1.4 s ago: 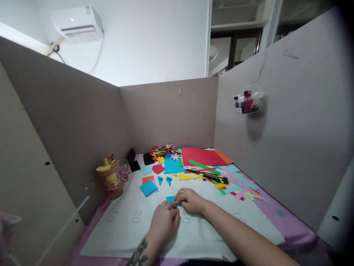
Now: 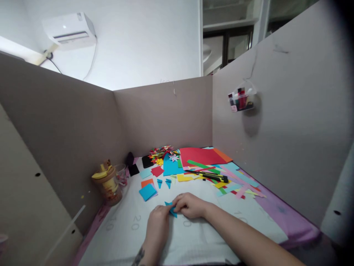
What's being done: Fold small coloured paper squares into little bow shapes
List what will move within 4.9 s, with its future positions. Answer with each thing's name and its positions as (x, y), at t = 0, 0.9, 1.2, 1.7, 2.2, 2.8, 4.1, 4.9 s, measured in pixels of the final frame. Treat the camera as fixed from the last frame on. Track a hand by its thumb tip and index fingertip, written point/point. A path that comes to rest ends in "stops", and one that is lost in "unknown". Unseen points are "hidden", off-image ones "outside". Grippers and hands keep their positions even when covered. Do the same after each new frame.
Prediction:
left hand: (167, 213)/(175, 208) (171, 216)/(174, 218) (168, 213)/(172, 214) (165, 213)/(169, 214) (169, 208)/(170, 210) (171, 204)/(170, 208) (171, 207)/(171, 209) (171, 208)/(172, 209)
right hand: (179, 211)/(173, 214) (184, 223)/(179, 229) (181, 218)/(176, 223) (186, 218)/(176, 222) (187, 218)/(178, 221) (185, 217)/(178, 219) (184, 217)/(176, 218) (183, 219)/(175, 221)

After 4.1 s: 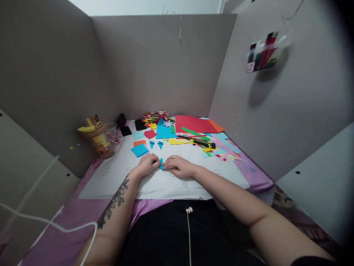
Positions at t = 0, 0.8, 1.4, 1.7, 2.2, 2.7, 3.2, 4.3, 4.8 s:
right hand: (171, 170)/(163, 171) (170, 171)/(162, 172) (171, 172)/(163, 172) (171, 173)/(163, 173) (170, 173)/(162, 173) (171, 173)/(161, 170) (169, 173)/(163, 173) (166, 176)/(162, 177) (165, 175)/(163, 177)

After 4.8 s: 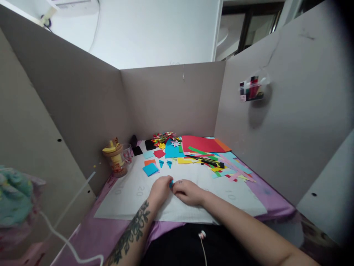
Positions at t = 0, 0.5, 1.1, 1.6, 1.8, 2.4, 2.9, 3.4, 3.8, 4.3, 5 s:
small blue folded paper: (172, 184) (172, 183) (171, 185) (174, 185) (175, 185) (171, 168) (172, 172) (175, 174) (171, 172) stops
left hand: (170, 184)/(173, 183) (172, 189)/(172, 180) (173, 191)/(170, 178) (171, 187)/(173, 186) (170, 187)/(172, 187) (171, 174)/(170, 173) (171, 177)/(172, 179) (174, 176)/(171, 175) (173, 176)/(167, 172) (173, 177)/(169, 176) (173, 177)/(169, 175)
right hand: (177, 195)/(175, 197) (177, 194)/(174, 197) (178, 192)/(171, 189) (178, 190)/(173, 189) (178, 187)/(174, 183) (170, 171)/(173, 171) (173, 175)/(172, 175) (175, 174)/(174, 175) (174, 175)/(172, 174) (174, 174)/(171, 169) (175, 174)/(172, 166)

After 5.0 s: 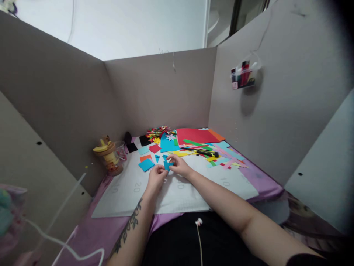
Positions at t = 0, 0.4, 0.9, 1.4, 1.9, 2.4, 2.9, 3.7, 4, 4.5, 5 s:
small blue folded paper: (167, 166) (169, 165) (169, 166) (163, 165) (165, 169) (165, 169) (164, 168) (163, 168) stops
left hand: (169, 170)/(165, 169) (168, 172)/(165, 168) (167, 170)/(165, 165) (167, 169)/(162, 163) (161, 172)/(165, 171) (164, 171)/(166, 170) (165, 169)/(165, 168) (166, 171)/(164, 168) (166, 172)/(164, 167) (166, 170)/(163, 164) (165, 168)/(166, 170)
right hand: (170, 168)/(167, 160) (170, 167)/(169, 160) (170, 166)/(169, 160) (168, 168)/(167, 163) (172, 166)/(168, 165) (171, 169)/(167, 167) (170, 167)/(171, 167) (169, 167)/(167, 168) stops

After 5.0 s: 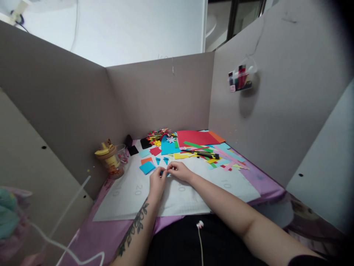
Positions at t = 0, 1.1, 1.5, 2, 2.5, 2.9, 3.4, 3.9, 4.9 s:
small blue folded paper: (163, 173) (163, 173) (163, 172) (162, 172) (162, 172) (162, 171) (164, 170) (170, 165) (169, 166)
left hand: (166, 171)/(167, 173) (165, 169)/(166, 171) (166, 170)/(167, 172) (166, 170)/(165, 171) (165, 171)/(164, 168) (163, 170)/(161, 168) (167, 170)/(162, 162) (166, 170)/(162, 163) (164, 170)/(168, 169)

